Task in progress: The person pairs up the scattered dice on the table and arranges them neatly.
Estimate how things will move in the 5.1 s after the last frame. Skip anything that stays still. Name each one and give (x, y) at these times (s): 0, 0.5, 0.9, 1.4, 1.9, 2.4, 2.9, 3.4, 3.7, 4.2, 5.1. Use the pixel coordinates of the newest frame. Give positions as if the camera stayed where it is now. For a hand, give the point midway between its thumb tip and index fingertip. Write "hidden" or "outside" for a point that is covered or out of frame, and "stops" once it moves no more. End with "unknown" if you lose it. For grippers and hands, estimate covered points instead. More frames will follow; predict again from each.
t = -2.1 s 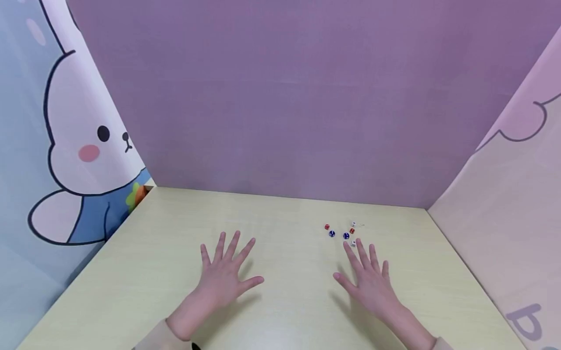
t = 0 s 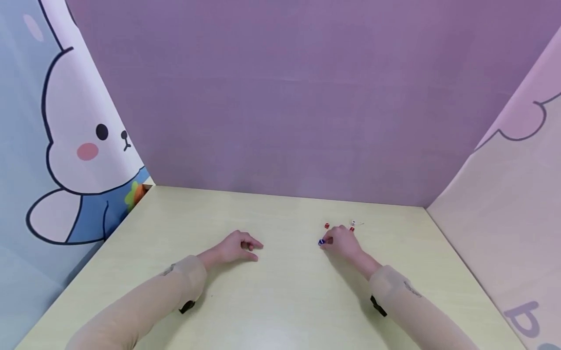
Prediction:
blue die: (322, 242) (301, 259) (282, 261) (271, 253) stops
blue die: (346, 235) (346, 235) (346, 235) (346, 235) (346, 235) (345, 235) (345, 234) (345, 234) (339, 233) (331, 236) (312, 254)
right hand: (320, 245) (300, 262) (281, 263) (271, 257) (273, 255) (312, 241) (343, 232) (344, 238) (338, 236) (330, 240) (311, 258)

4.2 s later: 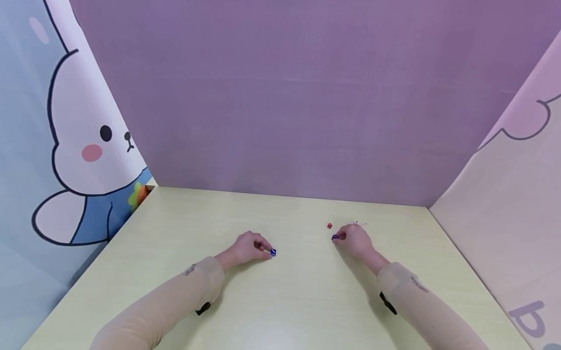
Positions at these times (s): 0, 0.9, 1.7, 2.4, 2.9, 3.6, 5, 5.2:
blue die: (335, 236) (316, 254) (287, 252) (279, 251) stops
right hand: (333, 240) (315, 258) (285, 257) (277, 255) (303, 246) (331, 231) (325, 231) (322, 230)

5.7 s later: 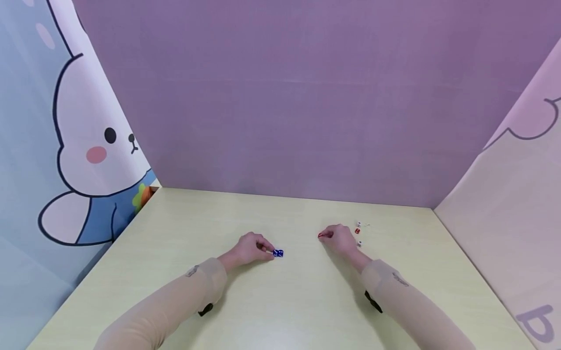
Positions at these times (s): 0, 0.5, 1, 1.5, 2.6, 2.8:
red die: (321, 236) (313, 249) (299, 260) (282, 265) (276, 261) (275, 261)
right hand: (318, 239) (311, 252) (297, 265) (280, 269) (281, 264) (289, 264)

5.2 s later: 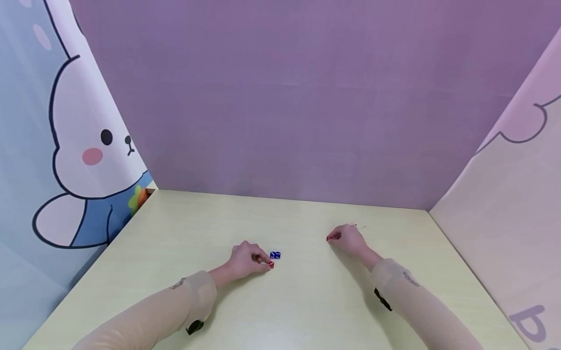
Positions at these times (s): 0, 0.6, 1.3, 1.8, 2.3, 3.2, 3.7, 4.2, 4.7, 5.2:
red die: (329, 237) (320, 253) (301, 266) (285, 266) (278, 264) stops
right hand: (328, 241) (319, 256) (300, 271) (283, 270) (277, 268) (285, 267) (327, 257) (352, 247) (357, 247) (351, 247)

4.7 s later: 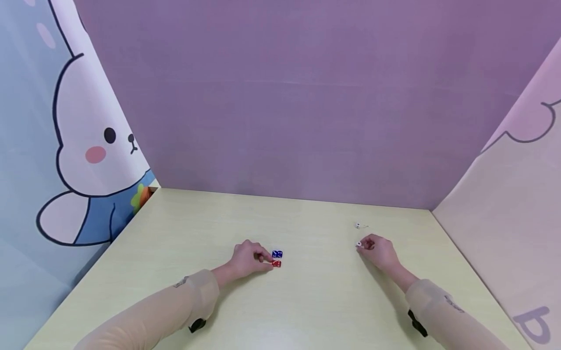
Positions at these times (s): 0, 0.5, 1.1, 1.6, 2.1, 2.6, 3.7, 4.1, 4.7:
white die: (359, 245) (354, 243) (345, 247) (334, 256) (320, 265) (299, 274) (274, 275) stops
left hand: (271, 265) (271, 265) (270, 266) (269, 266) (266, 266) (268, 275) stops
right hand: (359, 248) (353, 248) (345, 251) (333, 259) (319, 270) (299, 279) (274, 279) (284, 278) (326, 264)

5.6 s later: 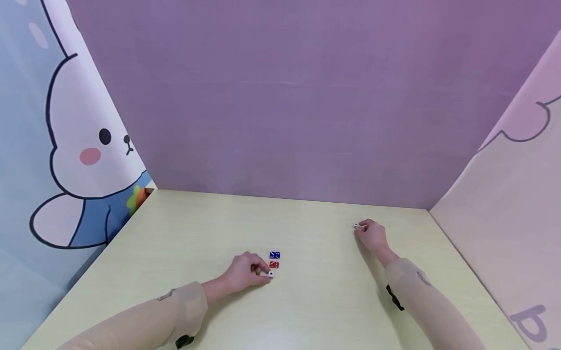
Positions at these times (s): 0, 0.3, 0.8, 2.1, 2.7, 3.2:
white die: (355, 226) (356, 225) (354, 225) (335, 248) (320, 263) (299, 277)
right hand: (357, 229) (357, 228) (353, 229) (334, 252) (320, 268) (300, 281)

